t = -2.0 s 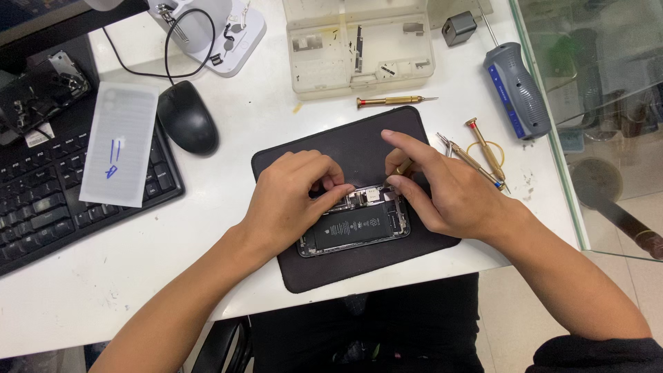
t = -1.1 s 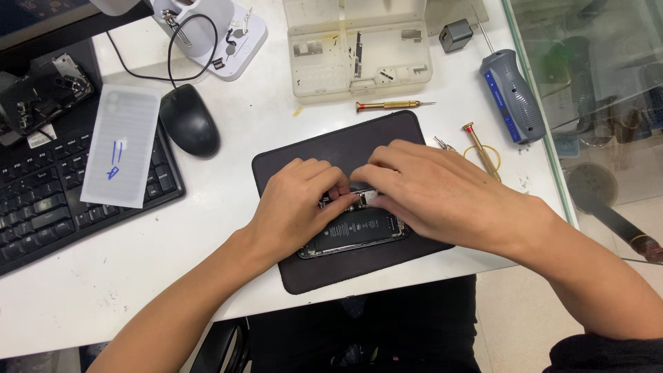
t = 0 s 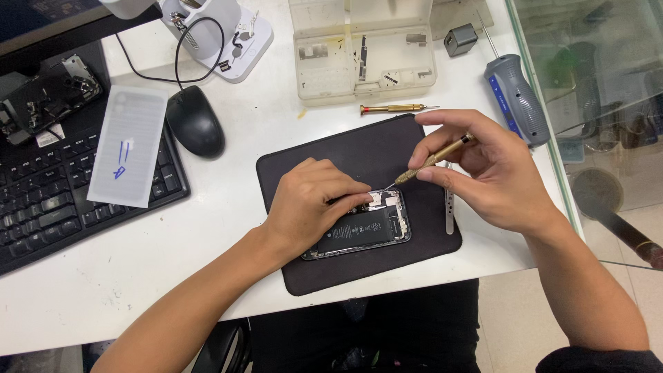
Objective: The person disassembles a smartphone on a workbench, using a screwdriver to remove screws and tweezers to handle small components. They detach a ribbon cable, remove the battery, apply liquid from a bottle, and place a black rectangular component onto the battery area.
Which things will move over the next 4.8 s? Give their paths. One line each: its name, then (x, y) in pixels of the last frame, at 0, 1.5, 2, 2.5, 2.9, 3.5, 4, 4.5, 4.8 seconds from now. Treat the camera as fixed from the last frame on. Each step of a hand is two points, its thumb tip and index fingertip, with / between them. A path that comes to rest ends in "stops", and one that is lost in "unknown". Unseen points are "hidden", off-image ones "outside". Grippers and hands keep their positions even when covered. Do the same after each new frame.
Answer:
opened smartphone: (355, 225) (360, 224) (364, 223) (369, 226) stops
gold screwdriver with dark cap: (432, 160) (434, 159) (482, 137) (500, 135) (503, 133) (503, 134) (499, 129) (500, 133) (491, 144)
left hand: (369, 199)/(366, 192) (371, 200)/(366, 193) (388, 200)/(384, 196) (392, 203)/(387, 198) (392, 72)/(386, 69) (396, 40)/(392, 35) (395, 32)/(394, 32) (392, 30)/(389, 32) (388, 149)/(389, 131)
right hand: (423, 173)/(417, 120) (423, 168)/(419, 119) (478, 132)/(487, 89) (496, 129)/(507, 84) (500, 128)/(514, 81) (497, 132)/(511, 83) (495, 128)/(508, 79) (494, 130)/(509, 82) (484, 146)/(498, 95)

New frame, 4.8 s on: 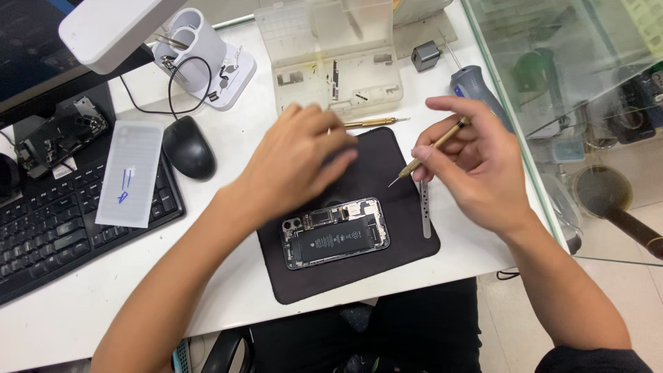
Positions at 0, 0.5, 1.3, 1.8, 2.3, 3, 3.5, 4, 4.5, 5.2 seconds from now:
opened smartphone: (335, 233) (333, 230) (332, 227) (323, 225) (306, 224) (314, 219) (316, 217) (312, 216) (317, 219) (321, 218)
gold screwdriver with dark cap: (430, 150) (368, 198) (441, 168) hidden hidden hidden hidden hidden hidden hidden
SIM eject pin with chain: hidden hidden hidden hidden hidden hidden hidden (325, 176) (331, 193) hidden
square silver SIM reader module: (354, 209) (354, 209) (354, 209) (356, 214) (340, 204) (342, 210) (341, 208) hidden hidden hidden
left hand: (344, 162)/(344, 146) (335, 237)/(338, 215) (332, 263)/(329, 188) (310, 230)/(332, 194) (304, 250)/(315, 192) (305, 237)/(314, 195) (295, 236)/(313, 196) (294, 241)/(314, 203) (297, 239)/(317, 205) (297, 237)/(317, 203)
right hand: (423, 152)/(430, 106) (367, 210)/(361, 180) (441, 187)/(448, 152) (432, 182)/(433, 162) (235, 83)/(224, 79) (235, 73)/(225, 66) (220, 61)/(215, 54) (331, 175)/(319, 166) (357, 199)/(337, 193) (355, 205)/(344, 199)

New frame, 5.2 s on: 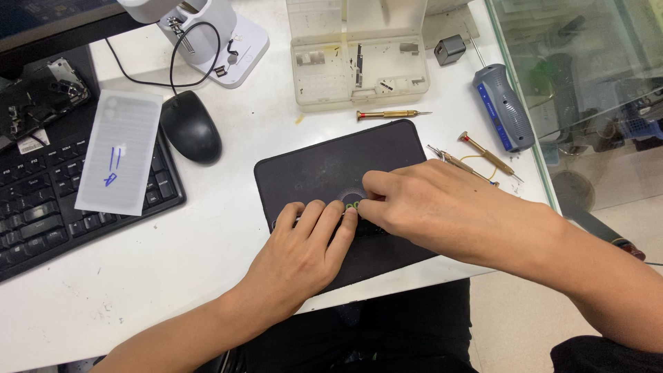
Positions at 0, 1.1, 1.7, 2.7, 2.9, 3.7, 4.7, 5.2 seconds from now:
black SIM card tray: hidden hidden hidden (366, 203) (368, 194) (424, 81) (396, 74) (396, 74)
left hand: (320, 243)/(348, 208) (330, 255)/(349, 200) (328, 253)/(365, 212) (325, 239)/(368, 214) (325, 239)/(368, 214) (331, 259)/(367, 209) (339, 264)/(349, 205) (338, 264)/(347, 208)
right hand: (397, 216)/(385, 208) (418, 204)/(394, 192) (374, 201)/(371, 196) (368, 201)/(371, 199) (368, 190)/(370, 189) (439, 76)/(435, 70) (377, 224)/(370, 209) (373, 220)/(370, 204)

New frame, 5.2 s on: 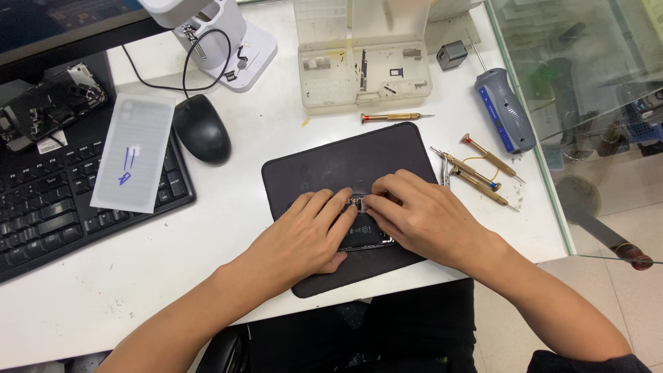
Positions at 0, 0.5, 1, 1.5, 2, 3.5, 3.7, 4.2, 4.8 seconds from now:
curved metal tweezers: (445, 174) (445, 174) (445, 174) (445, 174) (445, 174) (445, 174) (445, 174) (450, 189) (408, 208)
right hand: (373, 215)/(370, 199) (381, 212)/(356, 191) (370, 216)/(365, 199) (377, 213)/(366, 199) (372, 216)/(369, 201) (414, 190)/(405, 176) (456, 187)/(461, 174) (441, 199)/(444, 180) (410, 227)/(398, 204)

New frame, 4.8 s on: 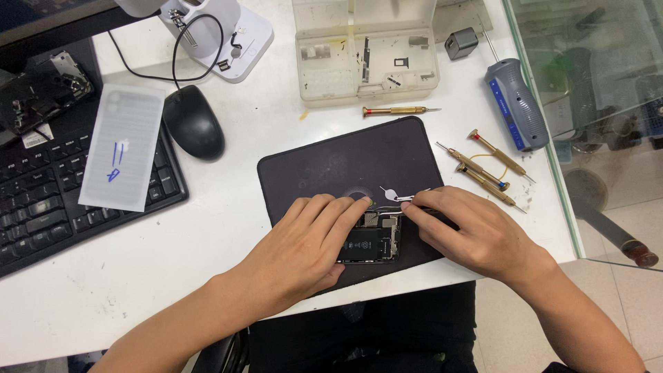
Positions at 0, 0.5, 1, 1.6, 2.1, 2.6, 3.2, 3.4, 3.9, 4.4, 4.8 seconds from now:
curved metal tweezers: (420, 212) (420, 213) (424, 213) (421, 214) (442, 188) (463, 201) (398, 235) (397, 233) (383, 251) (381, 244) (380, 239)
square silver SIM reader module: (371, 220) (371, 220) (371, 220) (369, 224) (397, 185) (410, 197) stops
left hand: (338, 267)/(361, 200) (337, 269)/(362, 200) (338, 269)/(361, 201) (335, 269)/(358, 214) (337, 267)/(355, 211) (348, 273)/(352, 214) (346, 279)/(362, 218) (344, 280)/(360, 217) (345, 279)/(352, 197) stops
right hand: (418, 228)/(407, 205) (421, 227)/(409, 207) (422, 230)/(406, 209) (412, 220)/(399, 211) (445, 193)/(434, 181) (463, 209)/(454, 190) (410, 248)/(397, 225) (406, 245)/(401, 225) (390, 253)/(363, 223) (387, 247)/(367, 223) (386, 242)/(366, 218)

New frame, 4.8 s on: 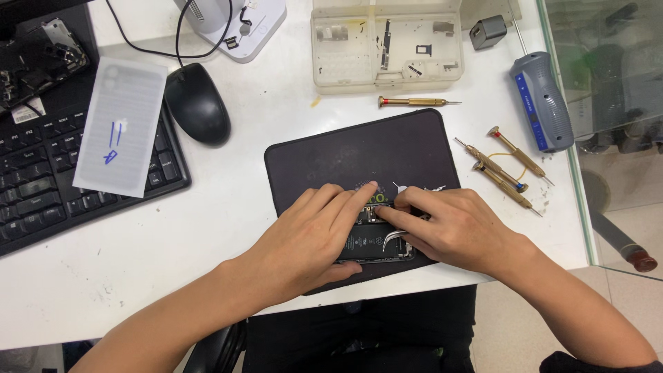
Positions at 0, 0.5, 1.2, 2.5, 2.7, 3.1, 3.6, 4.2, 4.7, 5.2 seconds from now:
curved metal tweezers: (398, 235) (412, 229) (408, 221) (399, 232) stops
left hand: (355, 275)/(368, 189) (354, 274)/(369, 208) (357, 273)/(367, 225) (356, 276)/(367, 229) (355, 275)/(366, 228) (355, 275)/(366, 227) (358, 270)/(366, 220) (329, 231)/(349, 213) (335, 223)/(347, 206) (348, 221)/(361, 202)
right hand: (400, 236)/(382, 210) (408, 230)/(393, 205) (400, 226)/(393, 207) (406, 251)/(404, 230) (407, 248)/(404, 228) (407, 246)/(403, 226) (406, 241)/(401, 220) (405, 240)/(403, 219) stops

